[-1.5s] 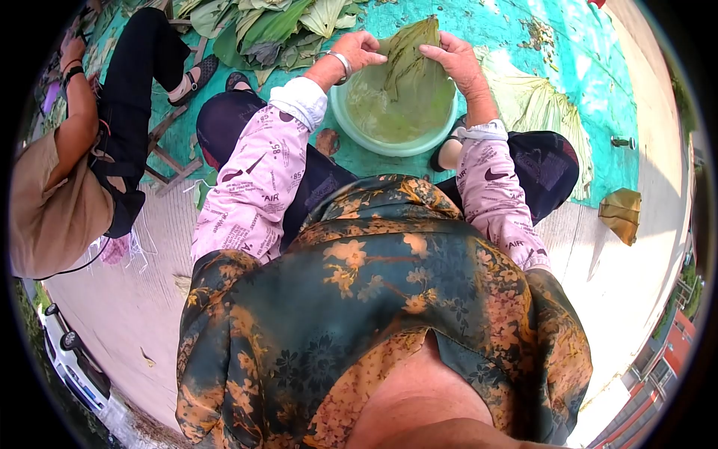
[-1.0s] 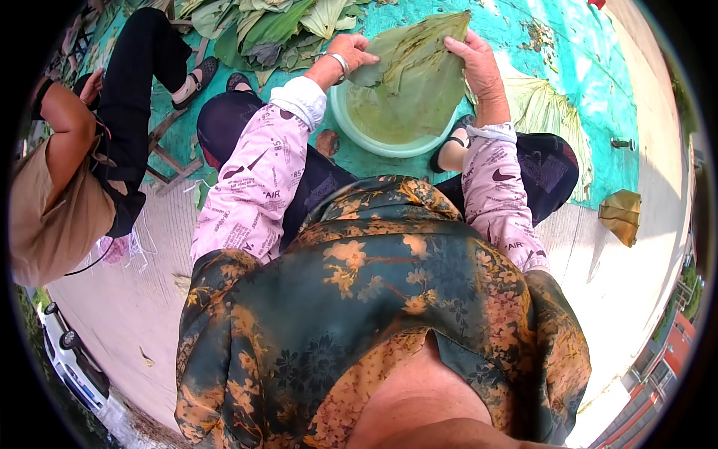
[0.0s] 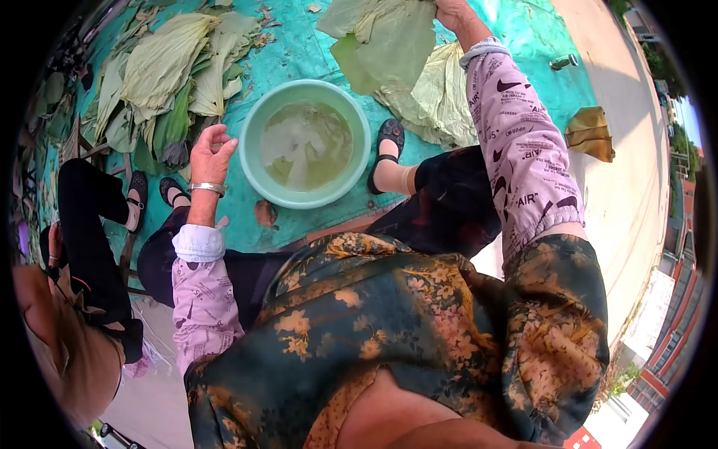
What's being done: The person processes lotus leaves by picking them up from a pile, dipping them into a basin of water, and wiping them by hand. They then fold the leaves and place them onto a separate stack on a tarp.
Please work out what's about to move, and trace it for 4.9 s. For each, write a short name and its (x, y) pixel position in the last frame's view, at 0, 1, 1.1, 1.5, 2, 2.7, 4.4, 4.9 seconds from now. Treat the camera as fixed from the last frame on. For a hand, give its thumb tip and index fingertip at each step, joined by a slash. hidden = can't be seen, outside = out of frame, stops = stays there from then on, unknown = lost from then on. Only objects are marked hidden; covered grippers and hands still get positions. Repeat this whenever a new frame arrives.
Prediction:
wrinkled folded lotus leaf: (384, 39) (441, 85) (436, 89) (407, 99) stops
smooth fan-shaped lotus leaf: (215, 73) (215, 73) (215, 73) (215, 73) (215, 73) (226, 85) hidden hidden
left hand: (234, 142)/(224, 127) (240, 161)/(233, 149) (242, 162)/(235, 150) (251, 164)/(244, 152) (147, 117)/(148, 108) (104, 145)/(109, 137) unknown
right hand: outside (467, 70)/(479, 67) (465, 71)/(472, 68) (411, 62)/(412, 56) (291, 82)/(292, 77) (244, 96)/(248, 100) unknown

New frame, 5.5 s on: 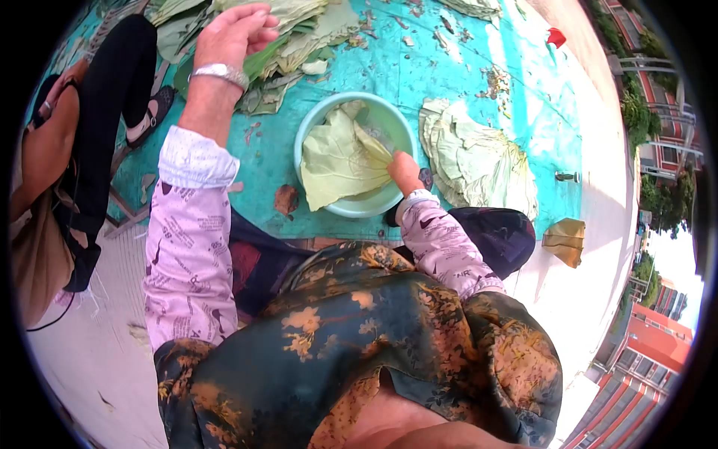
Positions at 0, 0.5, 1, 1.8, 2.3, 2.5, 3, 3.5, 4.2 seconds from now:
smooth fan-shaped lotus leaf: (342, 159) (391, 164) (438, 155) (364, 152) (364, 151) (386, 146) (378, 136) (382, 125) (481, 141)
left hand: (261, 13)/(266, 10) (262, 15)/(264, 11) (267, 15)/(268, 10) (283, 22)/(285, 19) (355, 122)/(357, 100) (361, 137)/(369, 110) (357, 122)/(359, 109) (358, 116)/(359, 105) (351, 112)/(352, 97)
right hand: (394, 162)/(394, 161) (427, 136)/(432, 135) (446, 132)/(453, 127) (362, 184)/(359, 178) (394, 148)/(393, 139) (398, 141)/(398, 133) (403, 139)/(402, 124) (406, 126)/(405, 122) (524, 114)/(523, 119)

